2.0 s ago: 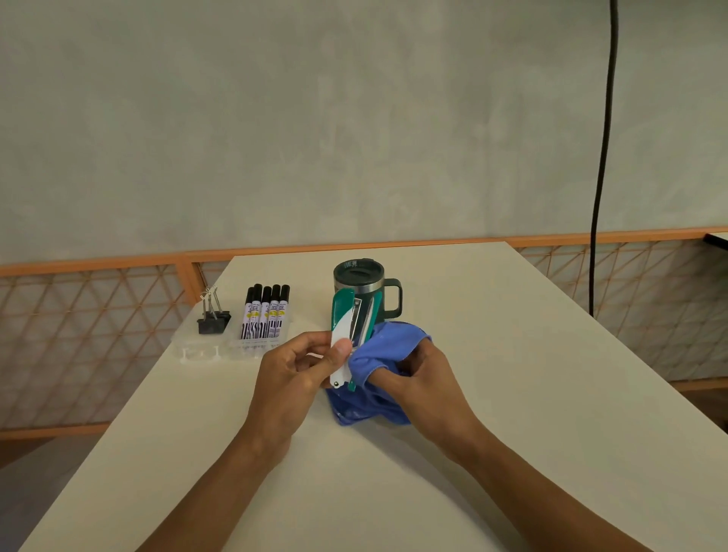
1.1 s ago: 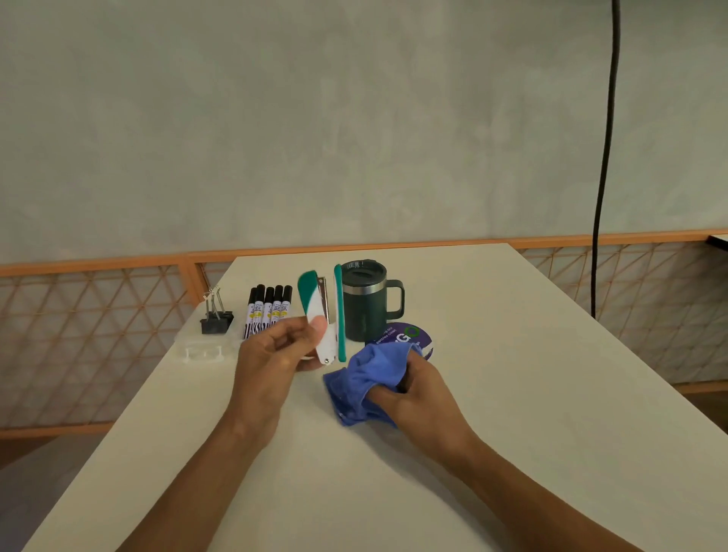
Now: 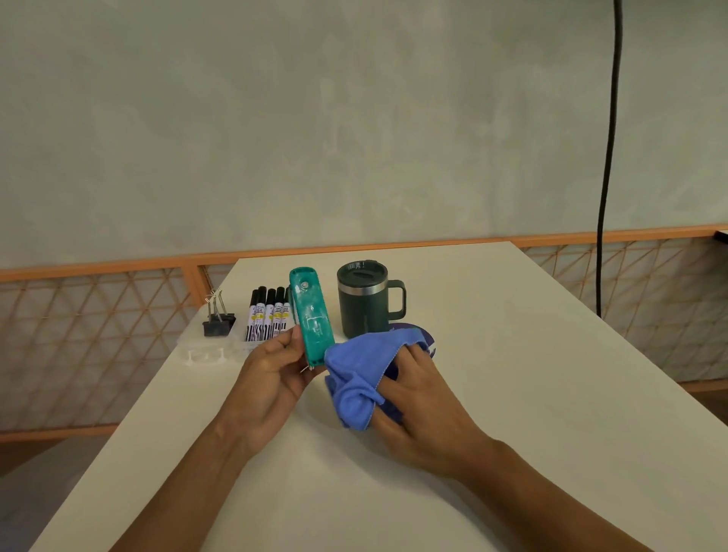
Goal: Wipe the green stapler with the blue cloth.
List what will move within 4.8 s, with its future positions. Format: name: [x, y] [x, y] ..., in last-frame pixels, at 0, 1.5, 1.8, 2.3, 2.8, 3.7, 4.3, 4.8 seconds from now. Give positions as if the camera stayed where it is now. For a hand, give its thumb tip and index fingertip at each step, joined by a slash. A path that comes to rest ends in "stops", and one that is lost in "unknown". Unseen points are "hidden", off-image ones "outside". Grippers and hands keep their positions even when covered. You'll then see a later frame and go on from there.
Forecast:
green and white stapler: [311, 316] [333, 343] [329, 336] [332, 345] [336, 349] [333, 332] stops
blue cloth: [364, 370] [392, 372] [416, 383] [365, 392] [361, 395] [428, 388] [424, 389] [350, 397]
left hand: [305, 342]/[324, 322] [319, 340]/[341, 333] [311, 337]/[333, 330] [322, 333]/[333, 327] [317, 343]/[336, 329] [310, 335]/[331, 323] [311, 328]/[325, 320] [311, 336]/[329, 320]
right hand: [363, 395]/[359, 385] [335, 397]/[345, 351] [358, 404]/[341, 360] [381, 378]/[376, 317] [373, 391]/[370, 332] [353, 411]/[343, 355] [346, 401]/[342, 347] [355, 400]/[363, 347]

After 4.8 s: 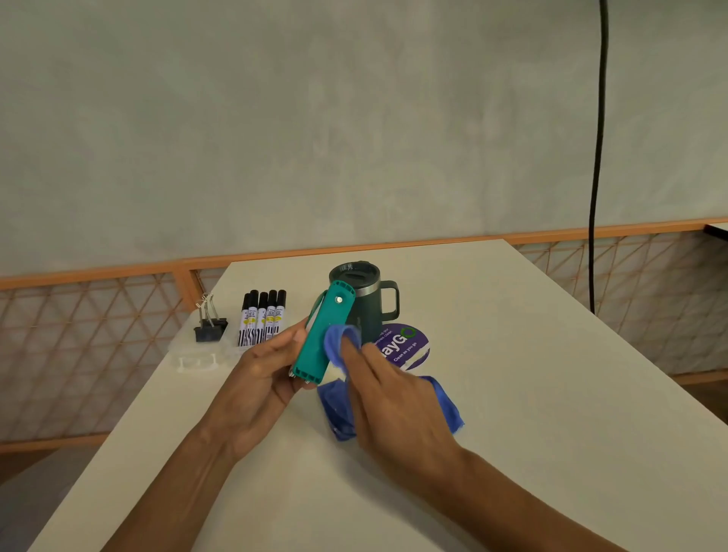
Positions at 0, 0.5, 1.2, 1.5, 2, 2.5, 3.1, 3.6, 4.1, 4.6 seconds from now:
green and white stapler: [322, 331] [335, 341] [342, 345] [338, 339] [325, 322] [339, 336] [351, 347] [345, 342] [328, 336] [357, 372]
blue cloth: [344, 401] [359, 401] [364, 402] [350, 404] [342, 398] [386, 384] [385, 401] [370, 405] [371, 407] [388, 403]
left hand: [302, 340]/[321, 323] [315, 346]/[333, 327] [324, 343]/[334, 313] [322, 341]/[327, 310] [305, 334]/[318, 310] [322, 342]/[305, 297] [334, 352]/[330, 313] [341, 361]/[338, 353] [309, 338]/[312, 324] [330, 357]/[343, 362]
right hand: [349, 404]/[355, 349] [372, 358]/[374, 308] [371, 354]/[369, 330] [363, 352]/[365, 309] [351, 393]/[349, 347] [421, 326]/[406, 313] [396, 332]/[386, 323] [374, 354]/[368, 345] [373, 357]/[373, 355] [391, 331]/[383, 336]

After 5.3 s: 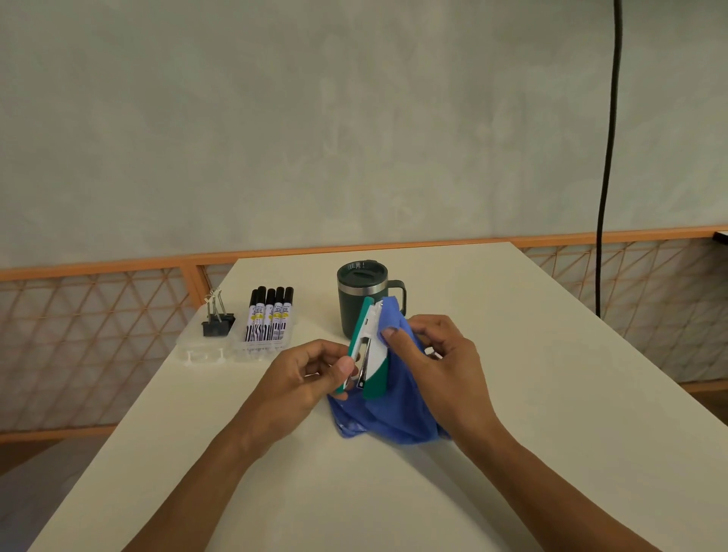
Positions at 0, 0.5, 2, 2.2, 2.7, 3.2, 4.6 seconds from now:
green and white stapler: [367, 347] [359, 329] [337, 340] [327, 336] [338, 355] [344, 332] [322, 355]
blue cloth: [397, 403] [383, 407] [381, 399] [380, 416] stops
left hand: [348, 360]/[355, 356] [341, 350]/[348, 344] [318, 345]/[314, 327] [310, 342]/[303, 324] [323, 357]/[319, 335] [330, 331]/[331, 332] [329, 348]/[309, 336]
right hand: [393, 328]/[393, 328] [369, 347]/[374, 353] [400, 336]/[378, 337] [439, 334]/[415, 354] [369, 375]/[364, 343] [361, 366]/[370, 342] [403, 343]/[402, 338]

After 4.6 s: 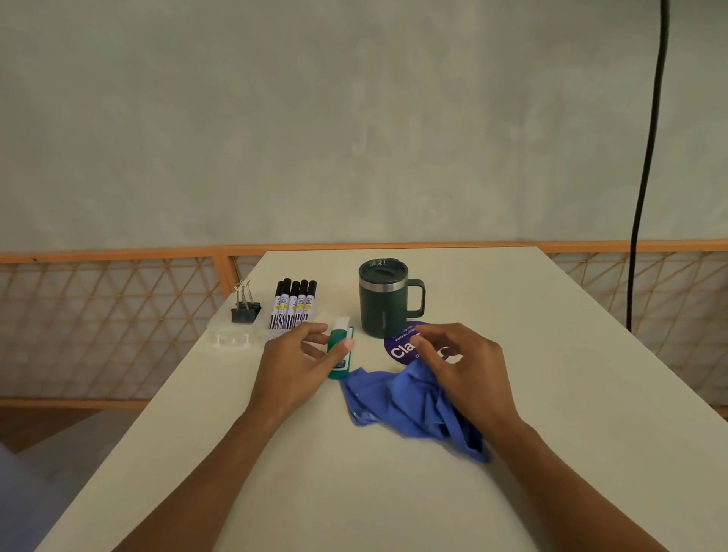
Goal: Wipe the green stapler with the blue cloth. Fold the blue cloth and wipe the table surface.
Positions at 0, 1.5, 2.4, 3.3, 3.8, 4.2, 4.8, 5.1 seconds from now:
green and white stapler: [340, 346] [320, 329] [313, 329] [304, 329] stops
blue cloth: [414, 405] [414, 405] [414, 405] [387, 392] [379, 393] [373, 391] [384, 346] [386, 341]
left hand: [347, 340]/[329, 328] [334, 333]/[324, 317] [339, 326]/[322, 308] [348, 349]/[346, 350] [353, 334]/[360, 344] [367, 351]/[373, 346] [340, 291]/[346, 307] [359, 332]/[358, 308]
right hand: [418, 340]/[417, 335] [402, 384]/[403, 371] [401, 367]/[402, 362] [417, 370]/[406, 348] [410, 347]/[391, 335] [390, 353]/[397, 362] [447, 285]/[443, 289] [454, 264]/[447, 264]

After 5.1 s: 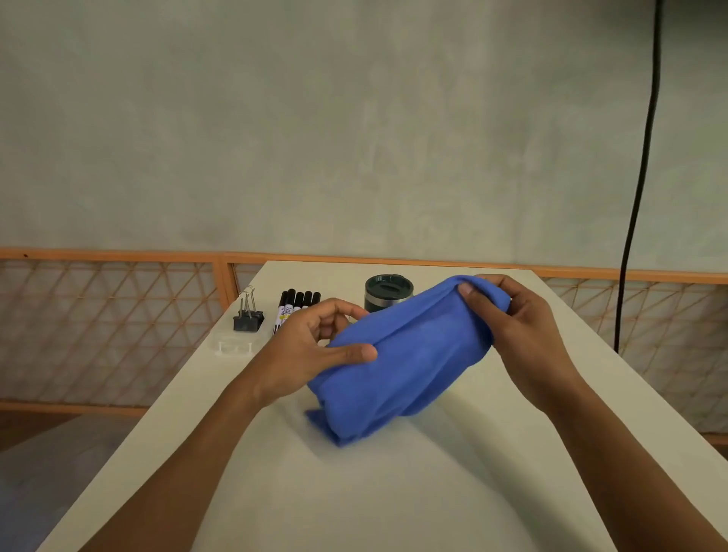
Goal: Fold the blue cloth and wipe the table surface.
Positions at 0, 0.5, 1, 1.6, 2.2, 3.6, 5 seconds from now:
blue cloth: [406, 356] [406, 354] [403, 297] [388, 455] [393, 433] [379, 428] [379, 428]
left hand: [373, 346]/[371, 323] [315, 323]/[302, 330] [278, 233]/[273, 216] [284, 403]/[283, 404] [313, 370]/[311, 371] [299, 397]/[250, 409] [523, 493]/[505, 458]
right hand: [467, 285]/[459, 285] [485, 259]/[479, 265] [543, 213]/[528, 213] [505, 419]/[504, 428] [477, 387]/[480, 389] [415, 406]/[414, 395] [479, 384]/[472, 370]

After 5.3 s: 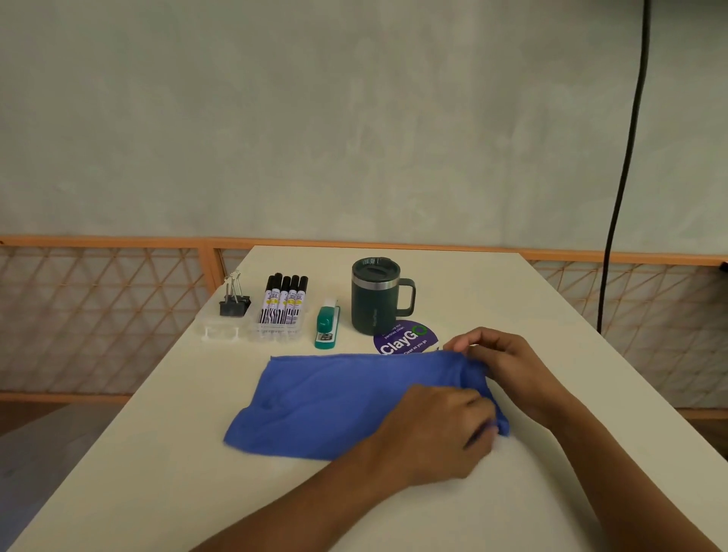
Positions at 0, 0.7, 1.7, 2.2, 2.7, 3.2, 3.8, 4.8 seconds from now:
blue cloth: [362, 401] [354, 319] [361, 436] [361, 446] [361, 447] [375, 399] [371, 398] [369, 373]
left hand: [487, 417]/[474, 422] [352, 242]/[341, 217] [306, 372]/[303, 369] [349, 431]/[336, 414] [305, 417]/[282, 407] [347, 359]/[335, 350] [327, 442]/[325, 428] [327, 351]/[326, 348]
right hand: [474, 353]/[454, 354] [447, 241]/[439, 239] [371, 353]/[372, 345] [378, 425]/[383, 409] [367, 387]/[364, 362] [417, 353]/[419, 341] [413, 449]/[415, 438] [403, 341]/[399, 338]

